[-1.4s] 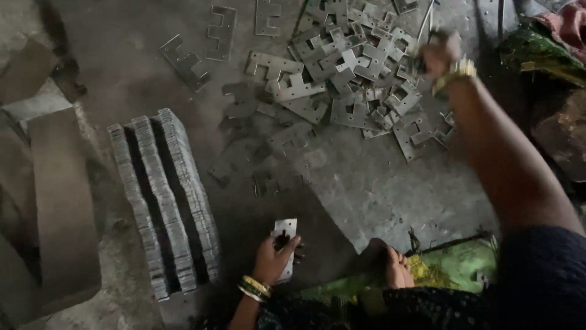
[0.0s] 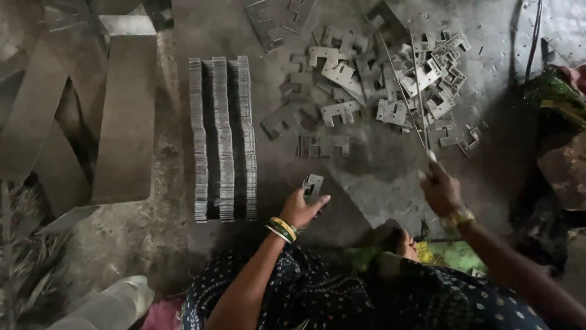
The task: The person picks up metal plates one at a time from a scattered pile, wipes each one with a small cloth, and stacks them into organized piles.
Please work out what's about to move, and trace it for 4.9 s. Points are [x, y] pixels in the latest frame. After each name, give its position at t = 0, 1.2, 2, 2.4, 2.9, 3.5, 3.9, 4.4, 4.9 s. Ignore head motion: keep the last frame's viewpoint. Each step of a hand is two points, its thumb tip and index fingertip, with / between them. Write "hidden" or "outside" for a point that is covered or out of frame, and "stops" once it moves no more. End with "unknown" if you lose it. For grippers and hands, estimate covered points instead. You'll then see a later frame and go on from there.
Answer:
small stack of E-shaped metal plates: [312, 191] [317, 193] [310, 197] [318, 209] [331, 210] [319, 215] [322, 209] [320, 210] [320, 214]
long two-pronged metal wire tool: [409, 101] [399, 134] [419, 177] [510, 126] [462, 170] [428, 106] [427, 167] [528, 184] [502, 240]
loose heap of E-shaped metal plates: [385, 82] [389, 94] [402, 109] [404, 116] [390, 131] [396, 134] [394, 145] [403, 172] [403, 172]
left hand: [327, 198]/[318, 195] [333, 203]/[316, 199] [327, 198]/[314, 199] [337, 207]/[322, 209] [348, 220]/[338, 218] [337, 207]/[330, 210] [338, 198]/[331, 205] [333, 195]/[327, 199] [333, 197]/[326, 192]
right hand: [424, 179]/[427, 179] [437, 179]/[443, 170] [482, 213]/[480, 195] [500, 162]/[507, 148] [433, 230]/[447, 210] [417, 127]/[419, 110] [437, 214]/[434, 198] [495, 213]/[508, 200] [480, 295]/[491, 272]

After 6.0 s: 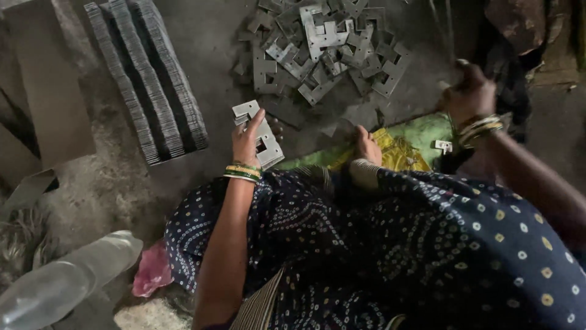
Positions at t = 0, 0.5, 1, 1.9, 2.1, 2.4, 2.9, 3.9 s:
small stack of E-shaped metal plates: [258, 135] [257, 134] [265, 134] [280, 141] [275, 136] [274, 138] [273, 139] [277, 131]
long two-pronged metal wire tool: [445, 32] [445, 75] stops
left hand: [260, 114]/[259, 113] [259, 116]/[260, 113] [268, 117]/[272, 121] [288, 133]/[282, 131] [282, 130]/[272, 124] [280, 131]/[277, 127] [280, 130]/[277, 125] [277, 141]/[280, 129]
right hand: [446, 88]/[459, 62] [409, 58]/[416, 13] [437, 63]/[440, 55] [369, 77]/[364, 67] [382, 71]/[376, 53] [372, 71]/[364, 44] [370, 78]/[366, 62] [356, 70]/[351, 49]

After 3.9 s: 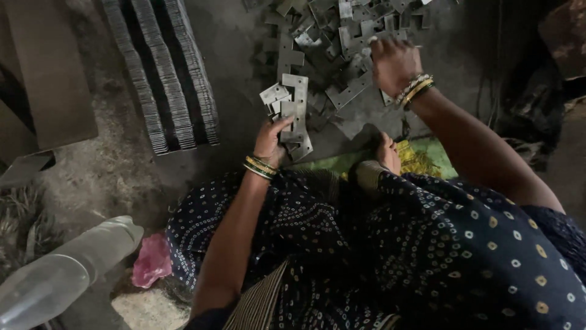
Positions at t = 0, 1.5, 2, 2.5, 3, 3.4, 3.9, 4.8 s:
small stack of E-shaped metal plates: [290, 121] [280, 118] [265, 117] [256, 110] [260, 113] stops
left hand: [289, 131]/[293, 119] [272, 102]/[286, 104] [246, 103]/[252, 91] [222, 107]/[219, 98] [221, 101]/[242, 89] [220, 103]/[223, 94] [227, 100]/[232, 86] [234, 101]/[250, 91]
right hand: [377, 63]/[374, 41] [342, 76]/[326, 77] [326, 54]/[319, 22] [308, 76]/[319, 38] [276, 86]/[277, 54] [308, 51]/[295, 50] [315, 95]/[308, 78] [295, 99]/[302, 87]

